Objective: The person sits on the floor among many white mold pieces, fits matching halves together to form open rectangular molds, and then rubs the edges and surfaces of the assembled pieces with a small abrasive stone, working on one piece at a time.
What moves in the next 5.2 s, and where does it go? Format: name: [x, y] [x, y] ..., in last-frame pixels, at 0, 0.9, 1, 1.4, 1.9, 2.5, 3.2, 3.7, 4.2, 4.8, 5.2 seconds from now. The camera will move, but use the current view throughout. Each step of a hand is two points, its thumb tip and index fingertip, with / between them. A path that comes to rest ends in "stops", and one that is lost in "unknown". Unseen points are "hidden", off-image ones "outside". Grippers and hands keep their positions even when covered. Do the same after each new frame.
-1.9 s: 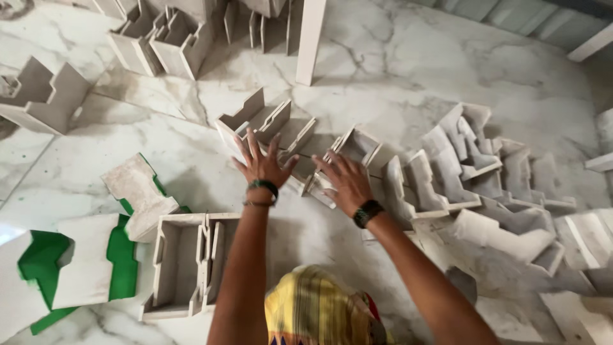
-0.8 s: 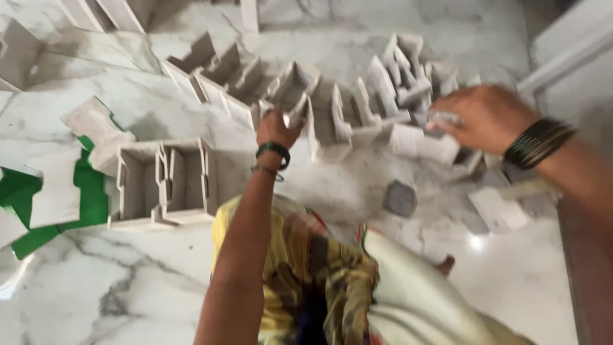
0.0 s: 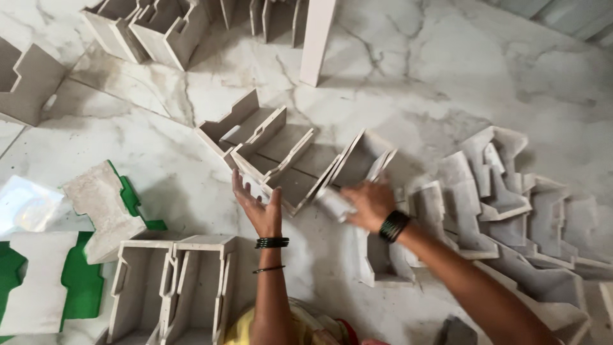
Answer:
white notched mold half: [271, 153] [271, 164] [265, 173] [255, 183] [257, 182] [240, 180] [282, 178] [302, 178] [304, 155] [354, 97] [347, 100]
white notched mold half: [306, 178] [338, 173] [335, 177] [335, 155] [341, 172] [343, 189] [313, 191] [325, 188] [316, 176] [347, 122] [343, 122]
white open rectangular mold: [356, 172] [390, 121] stops
left hand: [279, 192]/[236, 173] [275, 183]/[257, 185] [261, 187]/[239, 179] [234, 195]/[217, 176] [235, 195]/[210, 176] [219, 193]/[192, 190] [264, 189]/[243, 172] [276, 181]/[268, 174] [288, 181]/[262, 161] [264, 183]/[244, 169] [242, 144]/[221, 138]
right hand: [346, 218]/[346, 196] [364, 200]/[351, 196] [368, 199]/[354, 196] [380, 160]/[367, 154] [356, 206]/[368, 193] [364, 224]/[374, 211] [333, 223]/[336, 183] [350, 228]/[338, 185] [341, 207]/[341, 186] [344, 147]/[359, 127] [377, 215]/[387, 205]

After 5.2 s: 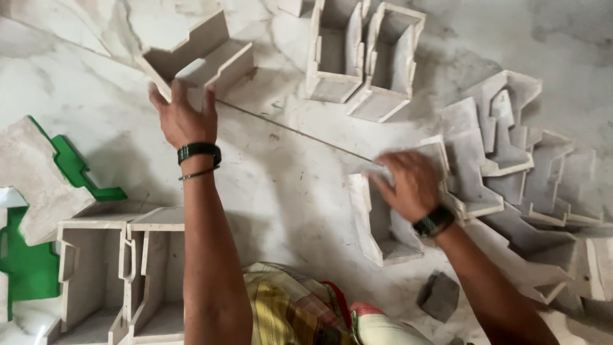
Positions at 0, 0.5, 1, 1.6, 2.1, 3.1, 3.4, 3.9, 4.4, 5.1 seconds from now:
white mold half with slot: [194, 63] [248, 155] [278, 196] [280, 178] [293, 181] [278, 142] [248, 74] [235, 56] stops
white notched mold half: [340, 36] [340, 36] [340, 36] [340, 36] [340, 36] [340, 36] [340, 36] [340, 36] [340, 36] [321, 42]
white notched mold half: [335, 63] [335, 63] [335, 63] [335, 63] [335, 63] [335, 63] [335, 63] [323, 64] [299, 84] [290, 85]
white notched mold half: [385, 222] [371, 208] [365, 231] [354, 235] [323, 199] [295, 166] [256, 107] [239, 88] stops
left hand: [211, 91]/[184, 84] [230, 171]/[228, 148] [249, 199]/[250, 157] [262, 186]/[246, 144] [280, 180]/[263, 142] [258, 159]/[243, 145] [253, 144]/[228, 127] [237, 144]/[217, 126] [252, 143]/[221, 118] [236, 143]/[207, 116]
right hand: [367, 173]/[378, 161] [370, 253]/[368, 234] [371, 270]/[390, 224] [365, 264]/[375, 258] [330, 221]/[349, 171] [316, 191]/[321, 143] [284, 138]/[285, 100] [337, 97]/[316, 83] [304, 124]/[310, 64] [324, 56]/[348, 19]

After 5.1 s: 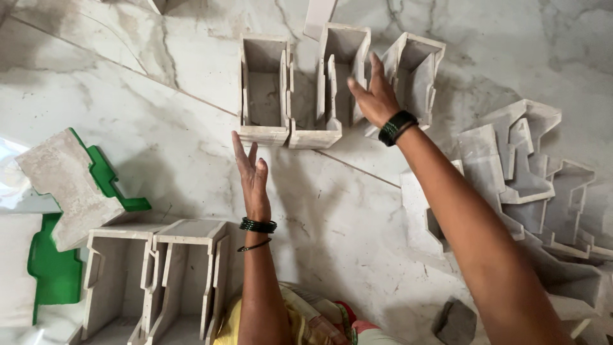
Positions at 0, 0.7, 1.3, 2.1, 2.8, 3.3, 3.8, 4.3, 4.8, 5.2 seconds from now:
white notched mold half: [345, 67] [315, 76] stops
white open rectangular mold: [412, 84] [412, 84] [390, 88] [363, 87] [371, 111] stops
white open rectangular mold: [115, 286] [115, 286] [115, 286] [115, 286] [115, 286] [117, 279] [143, 252] [280, 217] [308, 217] [311, 211]
white open rectangular mold: [185, 282] [185, 282] [185, 282] [185, 282] [185, 282] [194, 269] [208, 243] [330, 214] [356, 219] [361, 214]
left hand: [261, 161]/[232, 134] [287, 163]/[264, 151] [329, 188]/[303, 143] [329, 191]/[305, 141] [325, 182]/[315, 148] [193, 259]/[158, 240] [191, 233]/[168, 222] [317, 203]/[297, 191] [294, 207]/[276, 191] [287, 204]/[281, 200]
right hand: [346, 79]/[371, 45] [371, 126]/[386, 92] [364, 133]/[378, 110] [379, 86]/[389, 50] [371, 128]/[380, 99] [376, 163]/[374, 148] [381, 178]/[376, 170] [346, 209]/[343, 199] [352, 238]/[360, 207] [371, 221]/[364, 197]

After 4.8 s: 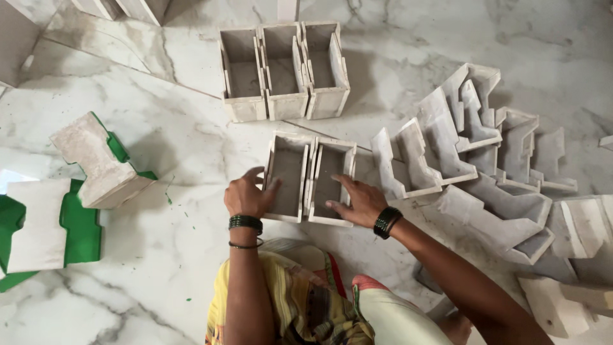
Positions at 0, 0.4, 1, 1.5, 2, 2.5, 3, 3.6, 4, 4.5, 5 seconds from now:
white open rectangular mold: [286, 177] [292, 179] [252, 136] [221, 41] [227, 41] [233, 42] [230, 37] stops
white open rectangular mold: [331, 182] [338, 181] [356, 131] [302, 36] [293, 42] [293, 43] [286, 34] stops
white open mold with slot: hidden hidden outside outside outside outside outside outside [95, 2] [110, 28] [106, 23]
white open rectangular mold: hidden hidden [143, 0] [143, 0] [143, 0] [143, 0] [143, 0] [143, 0] [152, 7] [157, 16] [159, 7]
left hand: [279, 180]/[262, 168] [274, 182]/[269, 181] [235, 146]/[224, 145] [199, 56]/[188, 57] [210, 56]/[195, 55] [232, 52]/[211, 72] [180, 61]/[174, 56] [150, 36]/outside [160, 55]/[137, 27] [154, 81]/[141, 70] [186, 11]/[149, 1]
right hand: [333, 205]/[339, 178] [351, 191]/[343, 171] [371, 144]/[358, 117] [326, 50]/[311, 28] [314, 53]/[300, 35] [309, 38]/[313, 15] [316, 171]/[316, 175] [287, 197]/[305, 198] [301, 206]/[311, 205] [274, 194]/[294, 195] [285, 208]/[296, 206]

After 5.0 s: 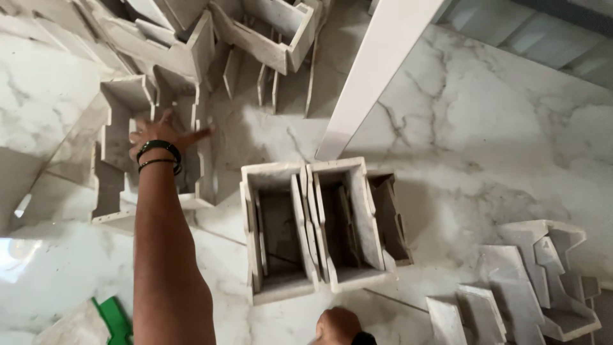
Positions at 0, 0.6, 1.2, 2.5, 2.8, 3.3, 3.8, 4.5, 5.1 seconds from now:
white open mold with slot: [123, 149] [125, 171] [134, 197] [167, 233] stops
white open rectangular mold: [184, 134] [187, 150] [197, 171] [215, 204] stops
white notched mold half: hidden hidden hidden [145, 18] [142, 2] [137, 7] [10, 3] [595, 273] [482, 216]
white mold half: hidden hidden hidden hidden hidden hidden hidden [493, 332] [442, 248]
left hand: [212, 128]/[172, 114] [211, 151]/[177, 156] [222, 173]/[188, 176] [203, 121]/[168, 107] [206, 93]/[180, 56] [181, 77]/[139, 54] [86, 122]/[51, 99] [474, 337]/[485, 313] [437, 256]/[439, 246]
right hand: [313, 344]/[326, 339] outside/[321, 344] outside [299, 344]/[319, 328] [304, 335]/[320, 328] [305, 336]/[315, 330] [294, 339]/[315, 338] outside outside

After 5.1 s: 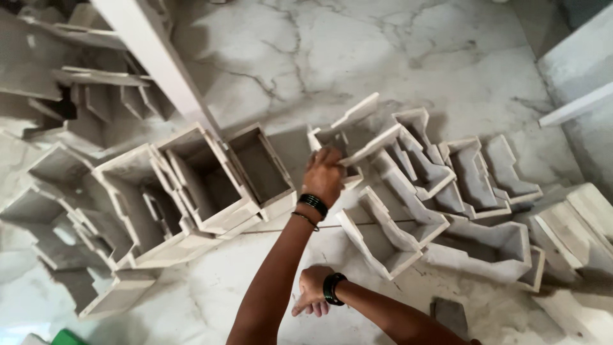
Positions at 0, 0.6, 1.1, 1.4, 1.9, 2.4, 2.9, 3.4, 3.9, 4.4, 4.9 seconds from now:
white open rectangular mold: [262, 171] [262, 171] [262, 171] [262, 171] [262, 171] [262, 171] [262, 171] [262, 171] [262, 171] [271, 141] [276, 132]
white open rectangular mold: [148, 206] [148, 206] [148, 206] [148, 206] [148, 206] [148, 206] [148, 206] [148, 206] [148, 206] [148, 206] [196, 212]
white open rectangular mold: [209, 179] [209, 179] [209, 179] [209, 179] [209, 179] [209, 179] [209, 179] [209, 179] [209, 179] [209, 179] [236, 164]
white open mold with slot: [57, 251] [57, 251] [62, 237] [70, 244] [113, 265] [162, 291] [198, 296] [294, 294] [344, 282] [341, 278] [341, 278]
white open rectangular mold: [84, 196] [84, 196] [103, 195] [110, 204] [148, 226] [190, 242] [228, 250] [304, 252] [369, 256] [366, 247] [366, 247]
white mold half: [343, 174] [330, 167] [330, 167] [330, 167] [330, 167] [330, 167] [330, 167] [330, 167] [330, 167] hidden hidden
left hand: [342, 183]/[339, 174] [132, 258]/[128, 257] [126, 210]/[97, 195] [107, 227]/[102, 212] [135, 252]/[139, 242] [195, 272]/[187, 271] [241, 280]/[230, 279] [330, 279]/[318, 278] [375, 302]/[363, 285] [271, 255]/[197, 254] [250, 251]/[187, 225]
right hand: [295, 315]/[314, 311] [300, 305]/[319, 300] [300, 297]/[320, 295] [300, 300]/[320, 296] [297, 294]/[315, 293] [337, 305]/[353, 304] [337, 255]/[342, 263] [360, 239]/[371, 241] [341, 234]/[347, 237] [300, 160]/[296, 148] [285, 139]/[290, 120]

